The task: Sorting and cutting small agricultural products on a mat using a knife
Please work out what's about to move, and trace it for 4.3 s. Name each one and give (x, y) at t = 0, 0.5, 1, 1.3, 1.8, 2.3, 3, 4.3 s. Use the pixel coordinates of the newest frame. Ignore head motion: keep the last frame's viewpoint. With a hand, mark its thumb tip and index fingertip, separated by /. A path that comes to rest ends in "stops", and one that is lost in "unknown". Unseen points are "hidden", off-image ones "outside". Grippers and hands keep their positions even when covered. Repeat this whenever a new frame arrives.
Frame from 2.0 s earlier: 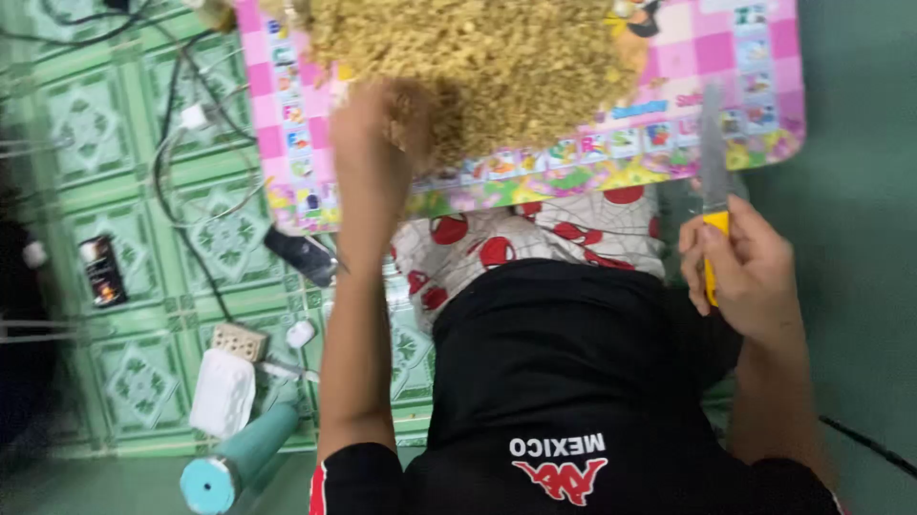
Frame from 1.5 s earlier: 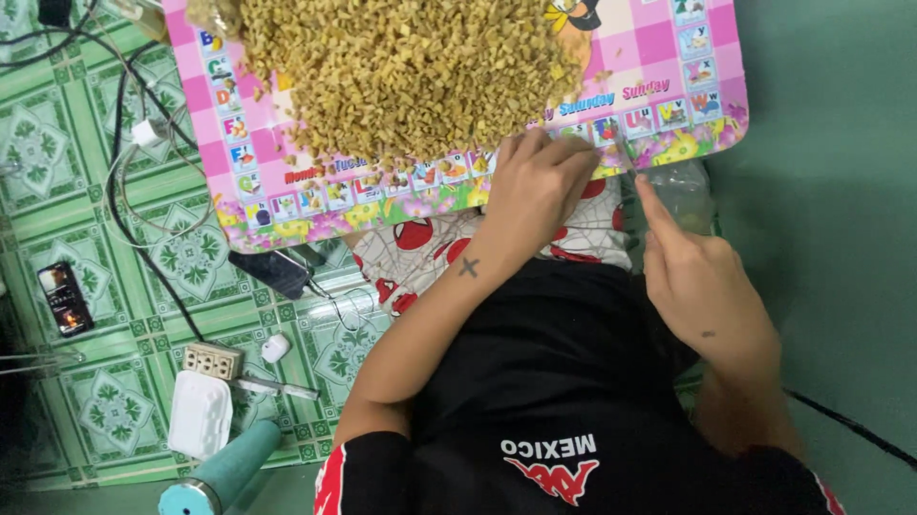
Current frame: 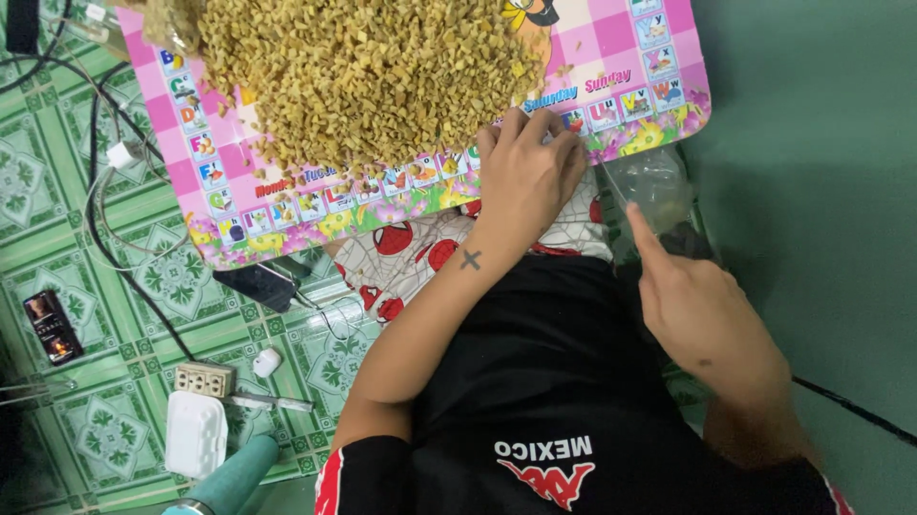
yellow-handled knife: (635, 217) (623, 197) (606, 168) (619, 205) (606, 173) (607, 172) (634, 163) (627, 186)
left hand: (575, 140)/(568, 142) (576, 141)/(569, 136) (579, 144)/(570, 137) (577, 144)/(570, 139) (576, 150)/(569, 139) (577, 149)/(572, 140) (514, 100)/(548, 44) (537, 160)/(525, 153)
right hand: (648, 281)/(638, 205) (637, 258)/(623, 184) (623, 223)/(615, 151) (631, 268)/(623, 195) (618, 235)/(610, 163) (619, 231)/(609, 158) (651, 213)/(630, 159) (634, 242)/(630, 175)

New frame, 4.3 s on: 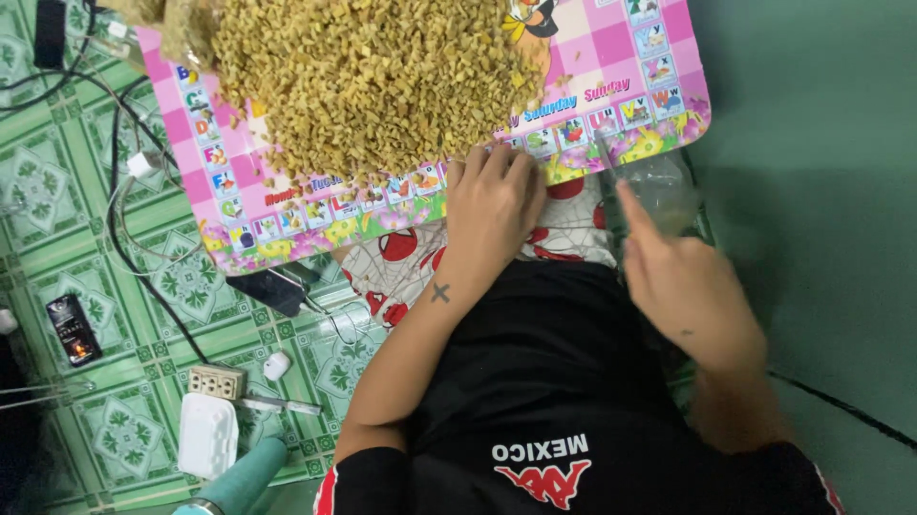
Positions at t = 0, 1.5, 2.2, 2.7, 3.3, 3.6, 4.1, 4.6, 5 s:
yellow-handled knife: (626, 195) (605, 178) (602, 175) (600, 177) (599, 183) (601, 187) (605, 203) (607, 185) (599, 163)
left hand: (538, 170)/(526, 163) (567, 165)/(566, 156) (573, 164)/(571, 155) (576, 160)/(572, 154) (576, 160)/(569, 156) (575, 163)/(570, 155) (571, 157)/(565, 152) stops
right hand: (634, 250)/(629, 184) (608, 225)/(596, 164) (611, 224)/(595, 167) (611, 227)/(594, 175) (611, 229)/(596, 178) (613, 238)/(597, 180) (620, 254)/(601, 196) (620, 238)/(611, 172) (611, 212)/(602, 153)

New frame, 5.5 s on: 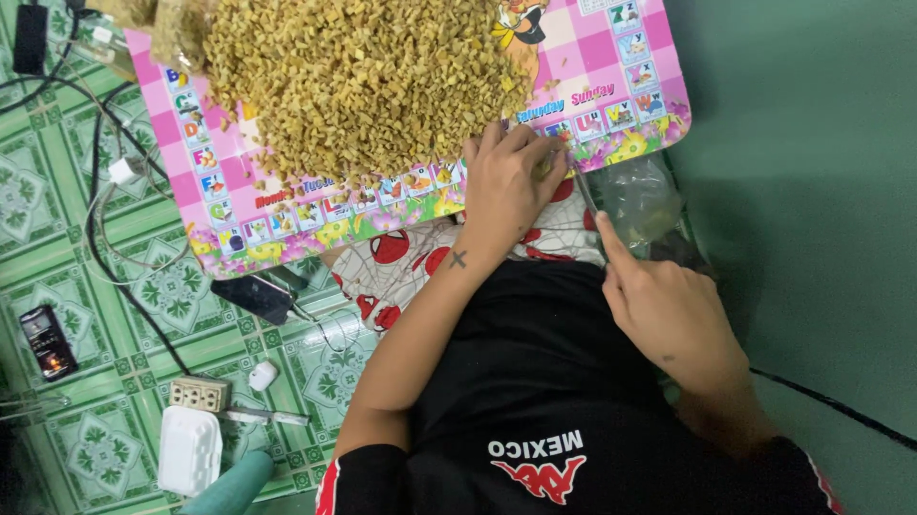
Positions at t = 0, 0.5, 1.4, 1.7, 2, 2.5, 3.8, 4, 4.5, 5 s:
yellow-handled knife: (603, 225) (590, 182) (637, 194) (632, 192) (638, 201) (628, 204) (590, 195) (590, 190) (590, 192) (584, 180)
left hand: (560, 155)/(552, 147) (550, 155)/(543, 146) (545, 133)/(535, 128) (547, 84)/(541, 73) (552, 78)/(547, 82) (552, 164)/(544, 159) (557, 169)/(552, 151) (555, 168)/(553, 160) stops
right hand: (620, 278)/(612, 216) (604, 230)/(595, 169) (640, 223)/(640, 158) (639, 221)/(637, 159) (642, 229)/(643, 166) (632, 229)/(631, 167) (602, 237)/(582, 179) (603, 231)/(583, 176) (603, 232)/(586, 179) (595, 219)/(581, 165)

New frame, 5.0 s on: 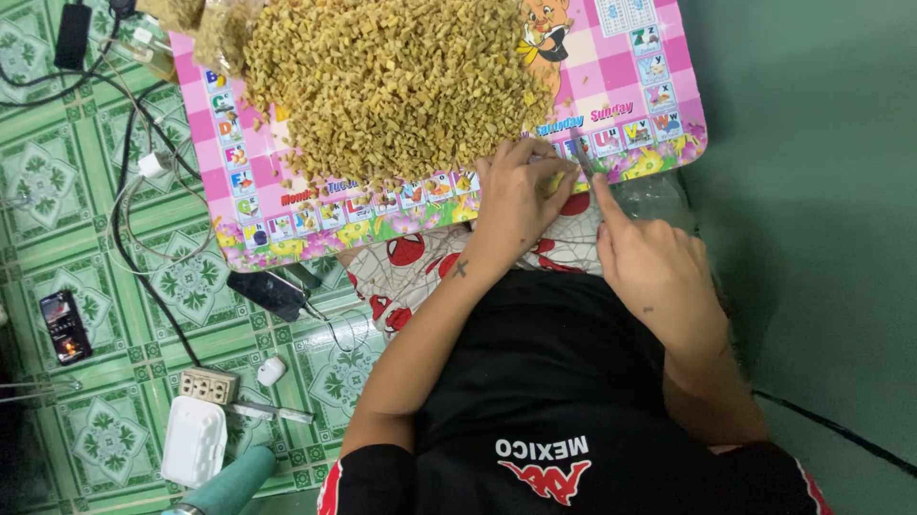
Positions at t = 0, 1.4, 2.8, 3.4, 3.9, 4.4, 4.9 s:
yellow-handled knife: (600, 195) (605, 226) (594, 212) (591, 207) (586, 186) (606, 220) (627, 197)
left hand: (574, 178)/(573, 173) (569, 184)/(568, 182) (567, 182)/(564, 181) (567, 181)/(564, 180) (568, 181)/(564, 178) (566, 177)/(559, 175) (574, 156)/(579, 133)
right hand: (609, 232)/(597, 181) (612, 271)/(600, 219) (599, 258)/(594, 202) (596, 250)/(589, 195) (593, 222)/(586, 171) (610, 247)/(603, 187) (627, 227)/(644, 157)

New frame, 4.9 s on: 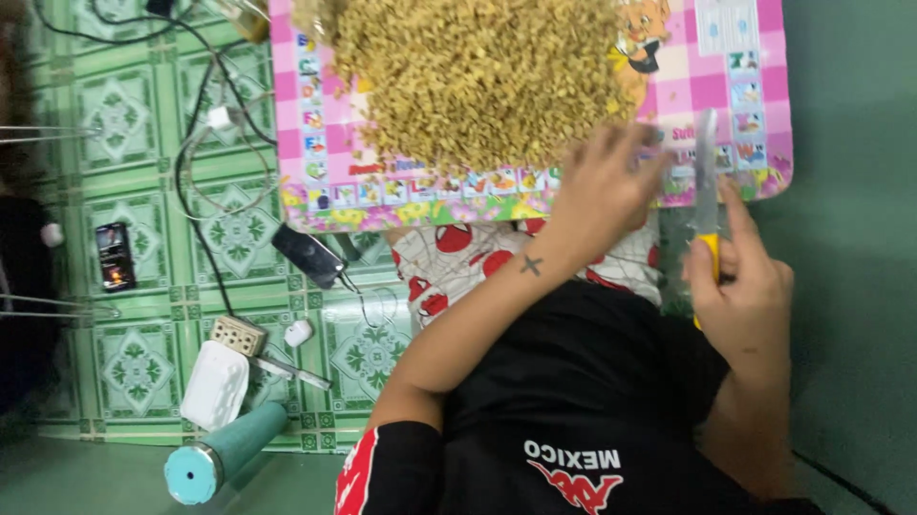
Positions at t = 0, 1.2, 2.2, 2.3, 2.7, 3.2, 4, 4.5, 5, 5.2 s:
yellow-handled knife: (706, 219) (673, 231) (660, 210) (661, 203) (675, 171) (667, 140) (678, 163) (683, 243) (661, 265) (666, 256)
left hand: (654, 171)/(665, 148) (440, 22)/(441, 19) (424, 77)/(427, 64) (423, 67)/(425, 58) (427, 31)/(421, 22) (449, 16)/(450, 1) (457, 69)/(454, 47) (606, 215)/(622, 194) (614, 213)/(618, 201) (625, 206)/(621, 195)
right hand: (700, 250)/(733, 182) (673, 259)/(687, 204) (662, 244)/(675, 194) (662, 237)/(668, 183) (668, 200)/(679, 151) (661, 162)/(673, 113) (670, 190)/(694, 136) (690, 275)/(691, 218) (671, 304)/(667, 243) (674, 289)/(670, 229)

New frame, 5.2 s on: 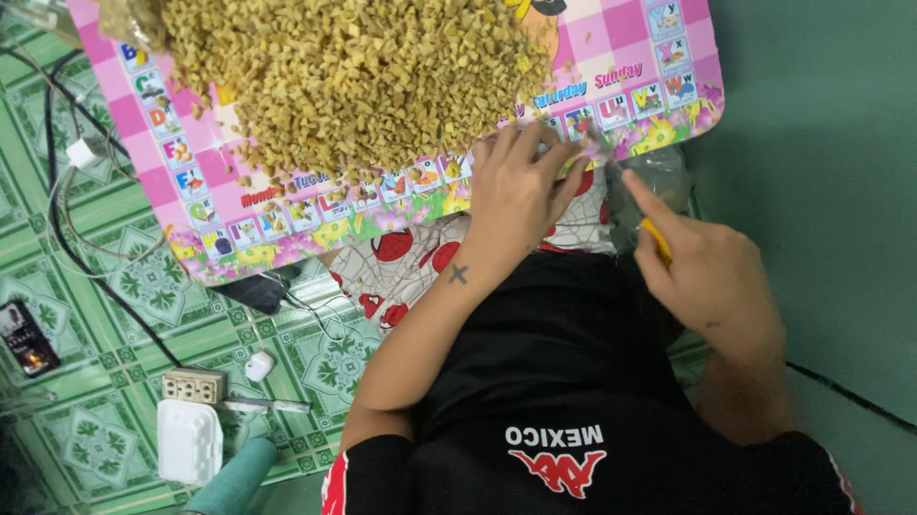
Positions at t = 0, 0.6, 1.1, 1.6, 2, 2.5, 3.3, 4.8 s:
yellow-handled knife: (635, 203) (647, 190) (648, 159) (616, 179) (606, 161) (623, 213) (606, 176) (601, 162)
left hand: (580, 158)/(573, 145) (564, 139)/(558, 135) (565, 151)/(562, 139) stops
right hand: (650, 237)/(635, 171) (663, 229)/(646, 163) (666, 191)/(649, 118) (636, 235)/(621, 162) (624, 214)/(609, 143) (640, 269)/(630, 197) (629, 226)/(616, 158) (620, 213)/(605, 145)

